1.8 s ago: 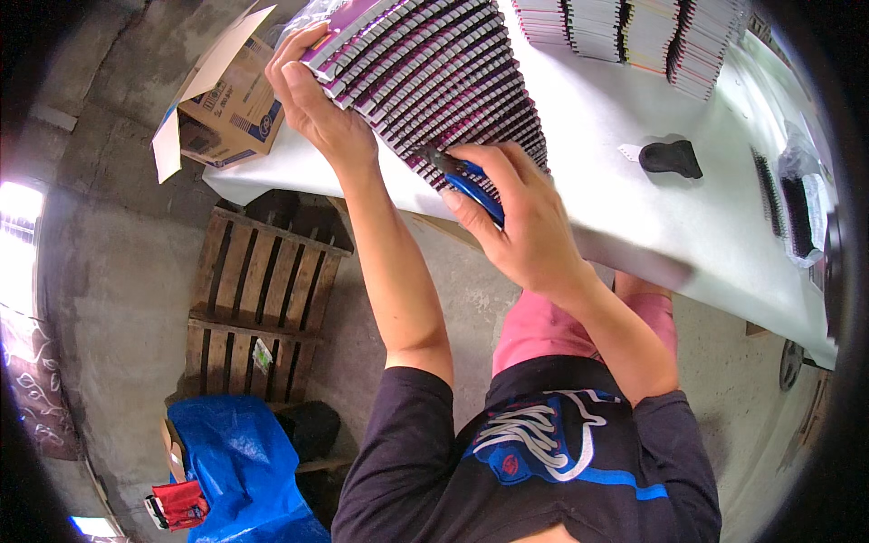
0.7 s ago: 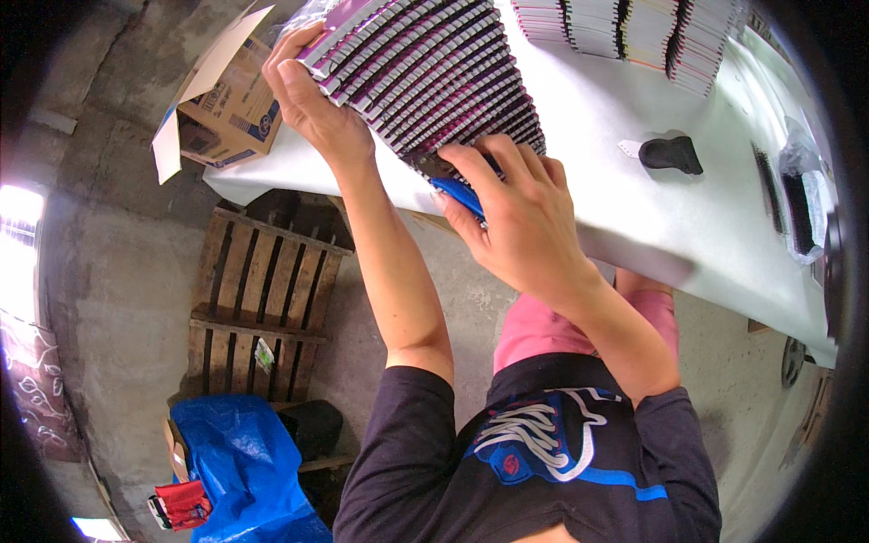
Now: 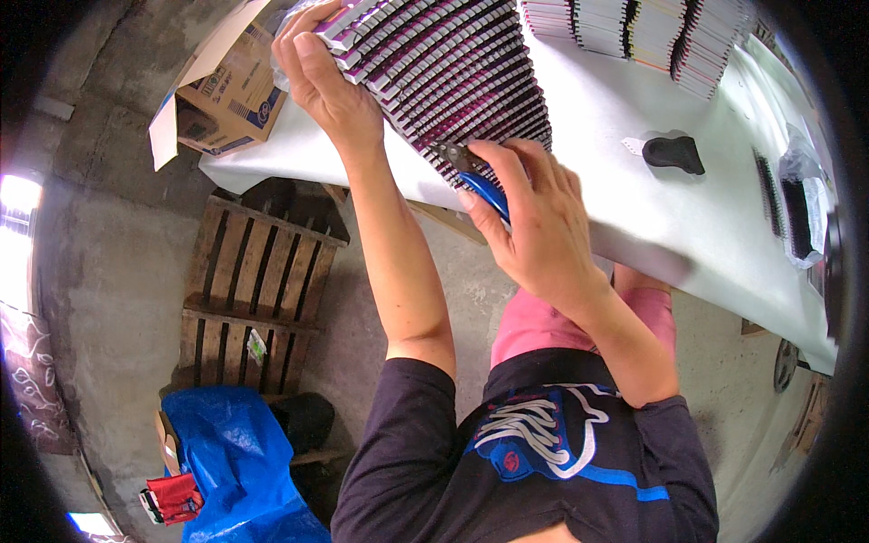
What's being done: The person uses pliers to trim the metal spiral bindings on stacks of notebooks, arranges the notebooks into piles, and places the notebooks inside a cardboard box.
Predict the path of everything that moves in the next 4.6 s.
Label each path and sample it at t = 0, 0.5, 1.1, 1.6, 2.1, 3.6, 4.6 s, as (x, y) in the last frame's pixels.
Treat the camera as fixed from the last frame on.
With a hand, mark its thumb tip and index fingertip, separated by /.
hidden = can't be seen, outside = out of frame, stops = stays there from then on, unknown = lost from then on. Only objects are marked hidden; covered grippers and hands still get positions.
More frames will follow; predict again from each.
blue-handled pliers: (475, 179) (470, 184) (471, 189) (485, 195) (480, 211) stops
stack of purple spiral notebooks: (445, 71) (447, 78) (444, 80) (444, 81) (446, 84) (449, 101) (445, 98)
left hand: (289, 44)/(333, 12) (280, 45)/(322, 6) (278, 47)/(315, 10) (277, 48)/(311, 10) (279, 47)/(315, 10) (279, 39)/(317, 1) (273, 43)/(322, 5)
right hand: (468, 196)/(477, 151) (469, 202)/(467, 171) (475, 204)/(475, 162) (477, 211)/(480, 170) (475, 203)/(465, 198) (482, 220)/(486, 186) (472, 223)/(473, 207)

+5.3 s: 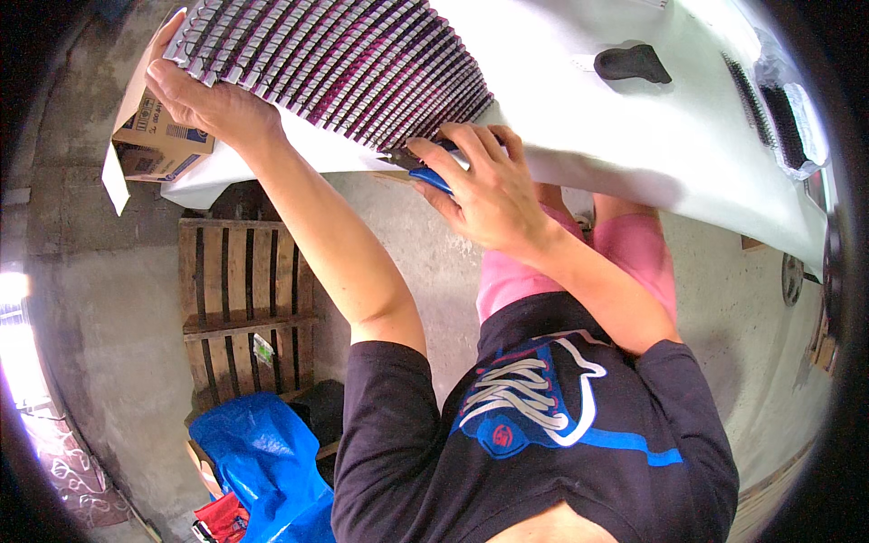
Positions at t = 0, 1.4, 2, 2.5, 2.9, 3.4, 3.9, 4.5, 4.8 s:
blue-handled pliers: (424, 171) (427, 178) (437, 181) (431, 177) (440, 174) (435, 180) (429, 176) (450, 181) (438, 182)
left hand: (123, 105)/(168, 33) (133, 90)/(169, 31) stops
right hand: (422, 188)/(413, 149) (427, 191)/(420, 156) (433, 195)/(433, 160) (427, 189)/(425, 155) (433, 185)/(434, 156) (431, 192)/(430, 160) (431, 192)/(428, 171) (444, 193)/(444, 157) (438, 192)/(433, 163)

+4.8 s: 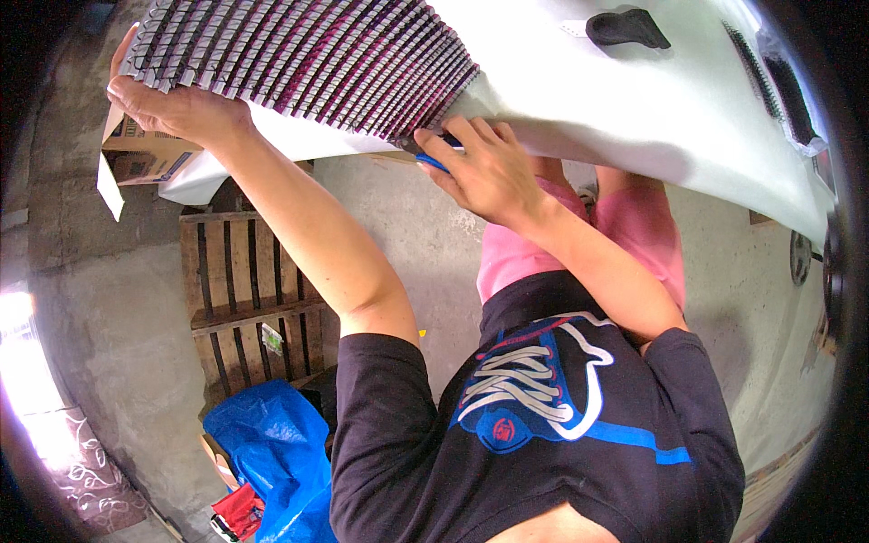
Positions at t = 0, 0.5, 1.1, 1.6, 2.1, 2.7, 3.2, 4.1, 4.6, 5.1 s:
blue-handled pliers: (429, 157) (442, 157) (447, 155) (442, 162) (451, 162) (444, 158) (450, 164) (722, 91) (731, 98) (732, 99)
stack of purple spiral notebooks: (310, 57) (309, 58) (312, 53) (311, 58) (308, 58) (307, 57) (313, 53) (290, 17) (314, 39) (338, 51)
left hand: (107, 95)/(143, 34) (104, 99)/(141, 36) (104, 100)/(141, 34) (106, 100)/(145, 34) (105, 100)/(144, 37) (102, 103)/(135, 38) (105, 99)/(139, 35) (115, 140)/(98, 97) (253, 68)/(284, 47) (315, 60)/(339, 47)
right hand: (429, 168)/(423, 138) (441, 165)/(435, 134) (435, 168)/(438, 148) (445, 173)/(440, 143) (448, 173)/(446, 143) (435, 172)/(437, 162) (450, 177)/(450, 150) (707, 90)/(718, 69) (711, 99)/(731, 79) (558, 60)/(550, 48)

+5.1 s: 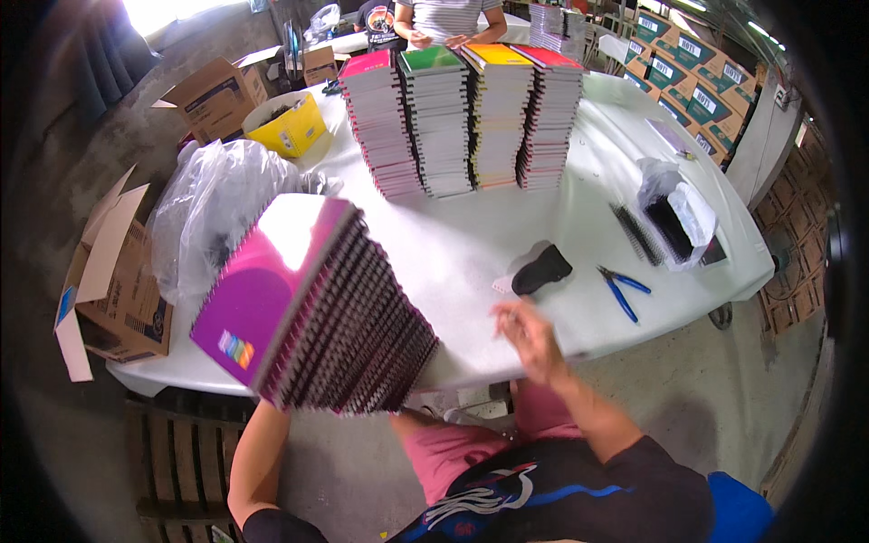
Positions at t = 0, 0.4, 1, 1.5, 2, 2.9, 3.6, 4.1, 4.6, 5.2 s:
stack of purple spiral notebooks: (319, 310) (298, 302) (297, 287) (326, 298) (375, 209) (603, 155) (623, 120) (618, 122) (608, 118) (585, 55)
left hand: (301, 317)/(318, 304) (304, 338)/(323, 330) (344, 326)/(365, 323) (359, 324)/(383, 323) (388, 294)/(411, 296) (556, 214)/(564, 226) (574, 155)/(585, 168) (609, 249)/(595, 241) (518, 295)/(522, 286) (327, 396)/(326, 378)
right hand: (500, 329)/(492, 316) (447, 361)/(417, 383) (448, 337)/(401, 358) (456, 342)/(421, 366) (464, 290)/(439, 296) (602, 260)/(592, 259) (632, 188)/(616, 188) (622, 171)/(605, 173) (608, 184)/(603, 180) (442, 182)/(447, 167)

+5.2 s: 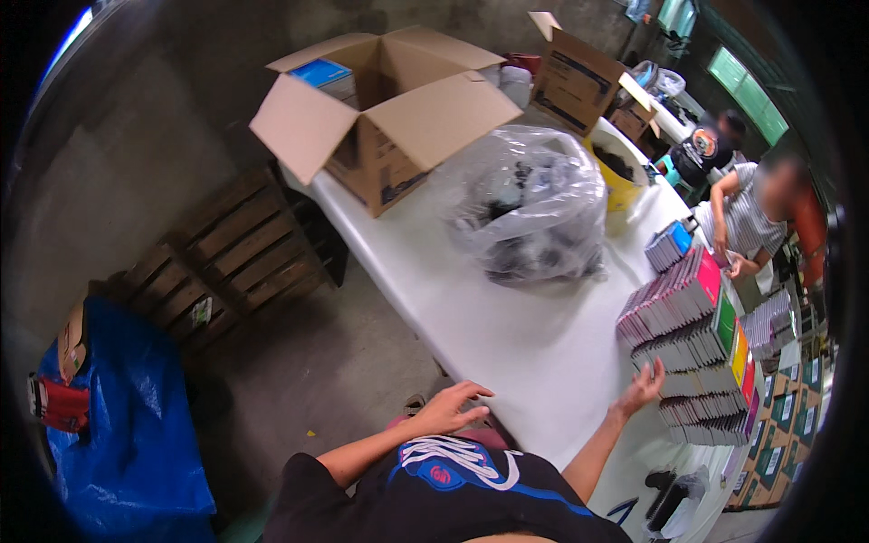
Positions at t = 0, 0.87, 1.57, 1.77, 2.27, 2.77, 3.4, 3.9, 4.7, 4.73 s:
large open cardboard box: (383, 115) (383, 115) (381, 116) (379, 104) (340, 102) (370, 109) (360, 90) (348, 81) (347, 90) (347, 91)
stack of blue unbound notebooks: (323, 79) (323, 79) (385, 56) (381, 67) (355, 136) (333, 148) (289, 153) (283, 150) (296, 146) (295, 148)
left hand: (488, 412)/(492, 397) (333, 269)/(324, 238) (361, 142)/(331, 97) (347, 151)/(324, 93) (281, 121)/(275, 69) (285, 123)/(321, 67) (260, 105)/(299, 84) (265, 90)/(279, 73) (277, 99)/(300, 74) (276, 102)/(302, 73)
right hand: (646, 368)/(656, 361) (458, 111)/(447, 95) (400, 38)/(404, 61) (404, 54)/(399, 75) (355, 102)/(354, 124) (316, 92)/(330, 118) (281, 89)/(304, 98) (282, 85)/(308, 95) (299, 83)/(312, 101) (296, 89)/(313, 99)

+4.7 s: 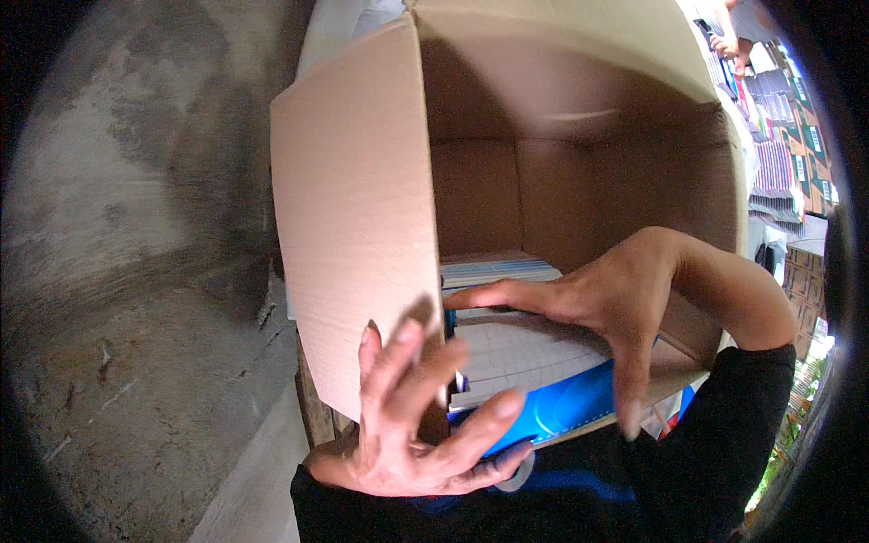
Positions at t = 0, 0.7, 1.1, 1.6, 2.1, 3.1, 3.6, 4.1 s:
large open cardboard box: (512, 217) (604, 222) (631, 195) (675, 166) (550, 125) (587, 169) (542, 173) (554, 165)
stack of blue unbound notebooks: (536, 377) (802, 285) (699, 343) (727, 254) (716, 229) (759, 256) stops
left hand: (529, 447)/(522, 396) (492, 432)/(415, 317) (482, 409)/(391, 275) (650, 346)/(642, 333) (514, 361)/(463, 334) (459, 359)/(382, 334) (488, 371)/(441, 354) (461, 362)/(404, 353)
right hand: (608, 427)/(457, 310) (783, 331)/(786, 231) (710, 367)/(717, 351) (743, 262)/(743, 242) (730, 229)/(722, 225) unknown

